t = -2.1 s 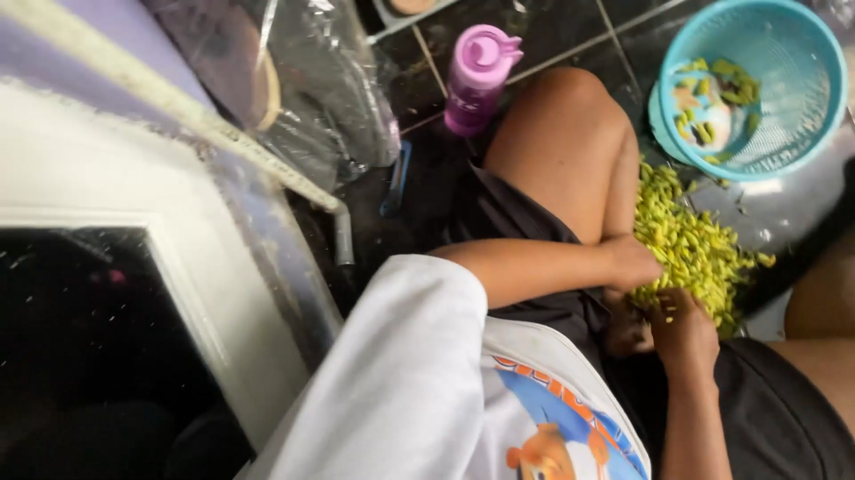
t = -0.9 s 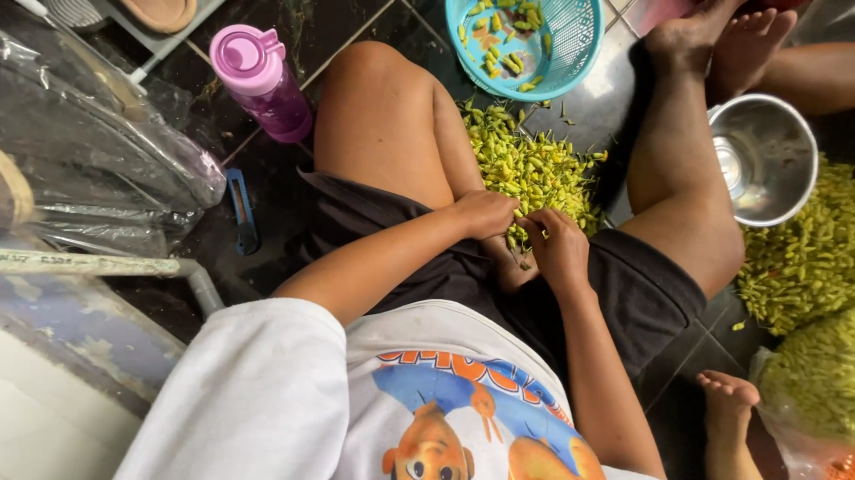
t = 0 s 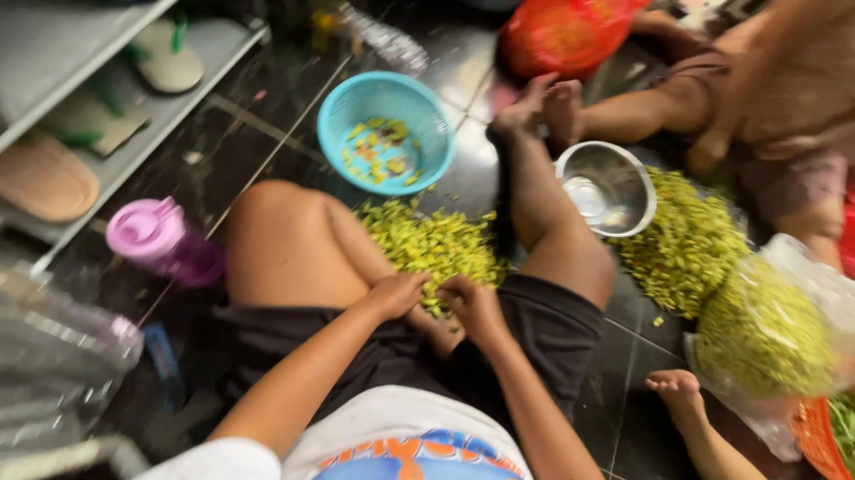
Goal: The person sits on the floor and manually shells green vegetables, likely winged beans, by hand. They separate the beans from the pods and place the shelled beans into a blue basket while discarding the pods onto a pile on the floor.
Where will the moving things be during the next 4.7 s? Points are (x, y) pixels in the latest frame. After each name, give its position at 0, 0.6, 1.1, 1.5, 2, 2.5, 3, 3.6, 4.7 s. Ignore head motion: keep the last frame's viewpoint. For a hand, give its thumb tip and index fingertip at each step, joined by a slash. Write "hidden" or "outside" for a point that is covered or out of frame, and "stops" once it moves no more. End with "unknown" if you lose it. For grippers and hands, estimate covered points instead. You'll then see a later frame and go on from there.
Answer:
left hand: (418, 284)/(435, 280) (419, 292)/(427, 287) (422, 300)/(425, 301) (419, 287)/(437, 284) (418, 287)/(440, 278) (418, 292)/(434, 281) (419, 300)/(427, 285) (417, 301)/(424, 301) (412, 287)/(426, 267)
right hand: (437, 296)/(437, 287) (428, 296)/(431, 290) (435, 291)/(434, 286) (441, 309)/(440, 299) (433, 315)/(438, 308) (441, 304)/(441, 292) (423, 296)/(429, 297) (427, 300)/(428, 297) (439, 272)/(444, 264)

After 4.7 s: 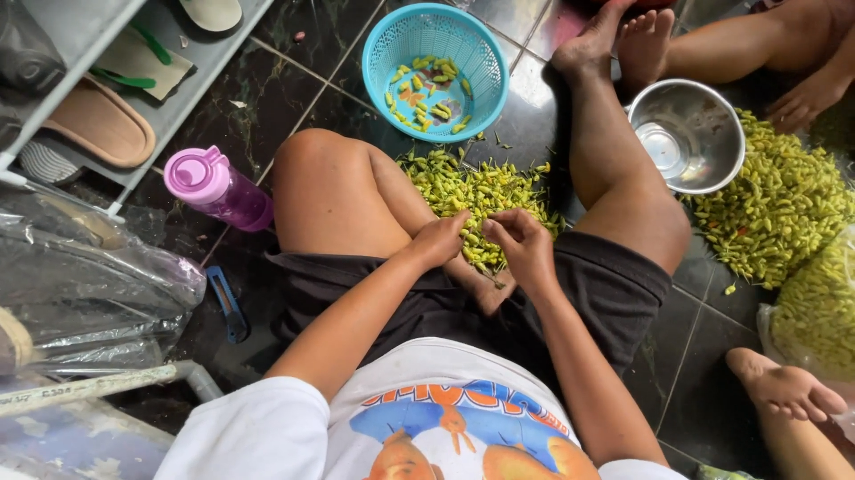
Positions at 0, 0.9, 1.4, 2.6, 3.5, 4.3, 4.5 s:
small green chili pepper: (486, 227) (469, 236) (471, 228) hidden hidden hidden hidden
small green chili pepper: hidden hidden hidden (496, 215) (470, 251) (435, 129) hidden
left hand: (456, 240)/(471, 220) (456, 241)/(473, 224) (460, 236)/(474, 214) (486, 215)/(495, 209) (469, 246)/(468, 258) (434, 130)/(440, 149) (430, 119)/(444, 133)
right hand: (485, 225)/(491, 217) (474, 232)/(477, 230) (477, 244)/(480, 231) (507, 220)/(507, 215) (475, 252)/(478, 252) (452, 212)/(450, 203) (481, 213)/(478, 202)

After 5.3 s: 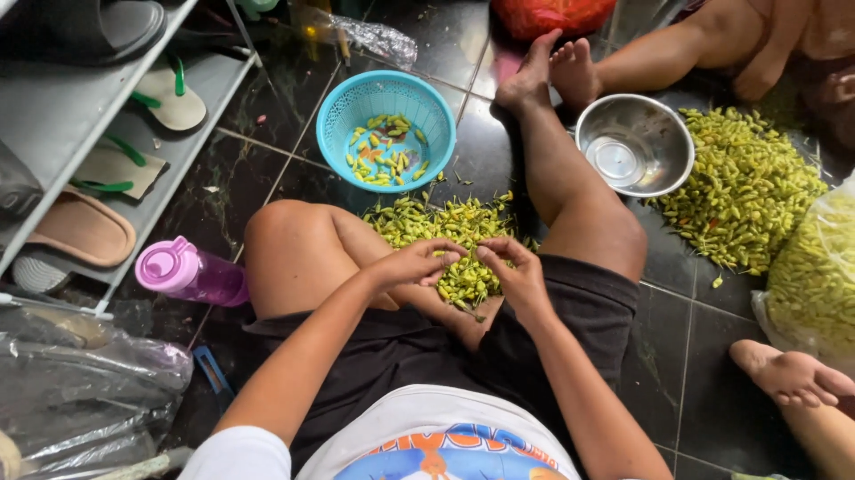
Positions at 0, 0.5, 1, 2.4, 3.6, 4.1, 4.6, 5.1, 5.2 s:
small green chili pepper: (472, 252) (450, 285) hidden hidden hidden hidden hidden hidden hidden
left hand: (460, 255)/(468, 255) (454, 290)/(455, 297) (446, 286)/(447, 294) (431, 299)/(426, 312) (431, 294)/(427, 304) (427, 301)/(428, 312) (429, 304)/(417, 315) stops
right hand: (476, 249)/(480, 243) (454, 284)/(458, 280) (476, 249)/(480, 233) (433, 288)/(436, 283) (439, 289)/(437, 277) (429, 296)/(437, 294) (458, 259)/(452, 252) (419, 244)/(417, 235) (426, 247)/(424, 240)

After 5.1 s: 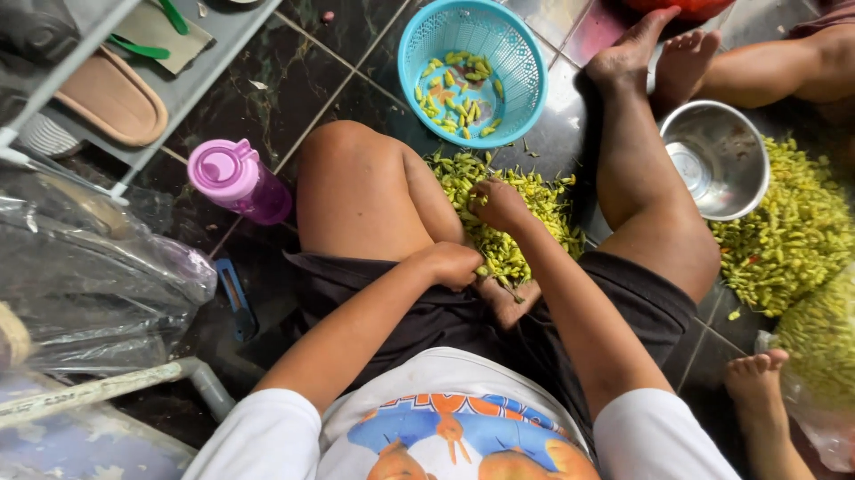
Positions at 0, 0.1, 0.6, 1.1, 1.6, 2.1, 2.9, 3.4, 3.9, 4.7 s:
small green chili pepper: hidden (483, 211) (534, 237) (489, 266) (489, 264) (485, 265) (481, 260) hidden hidden hidden
small green chili pepper: hidden hidden hidden hidden hidden hidden hidden hidden (500, 278) (484, 257)
left hand: (475, 274)/(463, 279) (478, 273)/(464, 279) (477, 272)/(469, 274) (476, 270)/(476, 267) (468, 263)/(468, 269) (468, 265)/(468, 264) (459, 267)/(461, 267) (449, 284)/(463, 271) (451, 281)/(468, 281) (480, 270)/(485, 279)
right hand: (472, 205)/(471, 194) (482, 210)/(480, 202) (527, 236)/(530, 225) (510, 279)/(499, 269) (514, 266)/(519, 251) (498, 266)/(501, 260) (491, 261)/(495, 256) (485, 269)/(485, 264) (481, 273)/(480, 269) (481, 257)/(488, 248)

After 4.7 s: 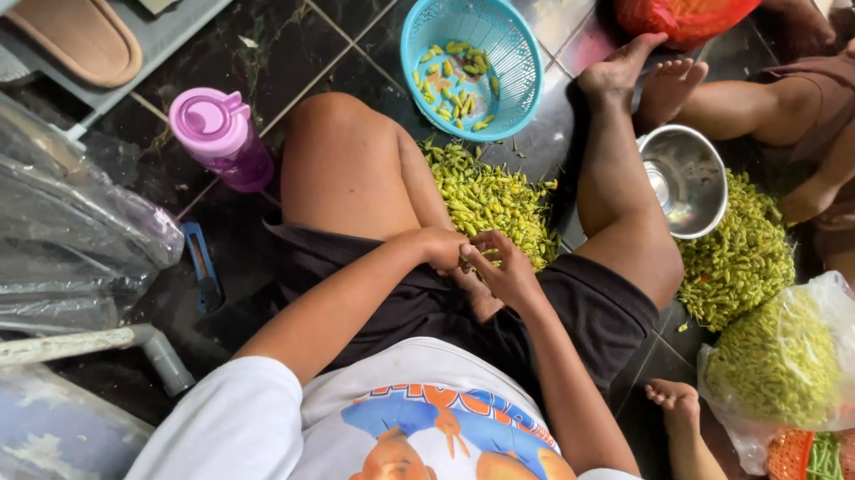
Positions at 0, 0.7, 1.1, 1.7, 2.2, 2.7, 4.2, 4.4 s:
small green chili pepper: (468, 249) (503, 117) hidden hidden hidden hidden hidden hidden
small green chili pepper: hidden hidden hidden (515, 212) (512, 225) (516, 247) (509, 255) (504, 252)
left hand: (461, 263)/(465, 272) (496, 137)/(503, 150) (462, 87)/(470, 66) (481, 159)/(504, 149) (502, 227)/(507, 227) (515, 248)/(511, 251) (509, 267)/(507, 259) (509, 268)/(503, 263)
right hand: (467, 249)/(473, 241) (511, 114)/(513, 108) (467, 193)/(459, 181) (513, 212)/(512, 200) (522, 233)/(532, 219) (526, 255)/(534, 240) (518, 253)/(519, 251) (513, 252)/(516, 245)

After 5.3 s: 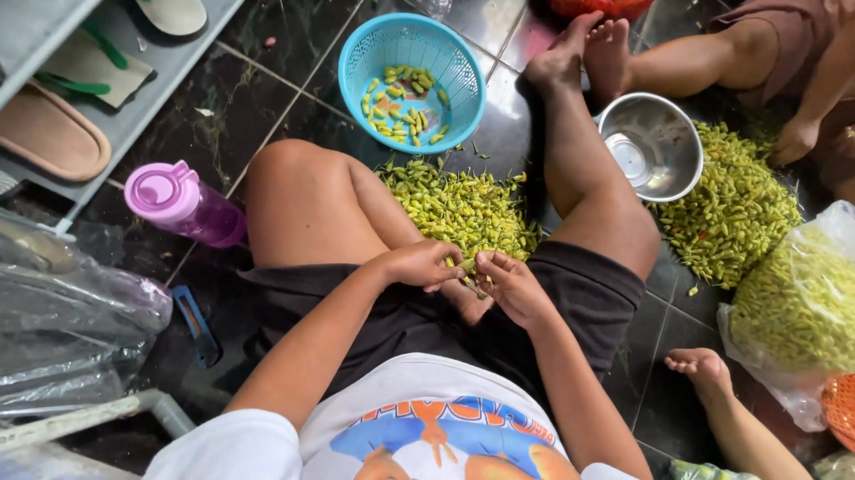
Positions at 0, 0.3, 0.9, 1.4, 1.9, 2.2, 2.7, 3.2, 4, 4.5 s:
small green chili pepper: hidden hidden hidden (464, 247) (448, 262) (444, 268) (451, 271) hidden hidden hidden
small green chili pepper: hidden hidden hidden hidden hidden hidden hidden (466, 227) (439, 273) (447, 281)
left hand: (464, 276)/(462, 274) (457, 275)/(454, 273) (456, 270)/(452, 269) (454, 271)/(451, 263) (452, 278)/(449, 276) (444, 276)/(446, 281) (448, 280)/(448, 281) (443, 281)/(435, 290) (438, 280)/(426, 290) (439, 293)/(432, 294)
right hand: (474, 257)/(474, 264) (484, 251)/(483, 256) (469, 205)/(470, 195) (466, 253)/(464, 237) (460, 265)/(452, 259) (456, 271)/(450, 260) (458, 267)/(470, 256) (458, 225)/(460, 218) (450, 280)/(452, 276) (457, 289)/(458, 285)

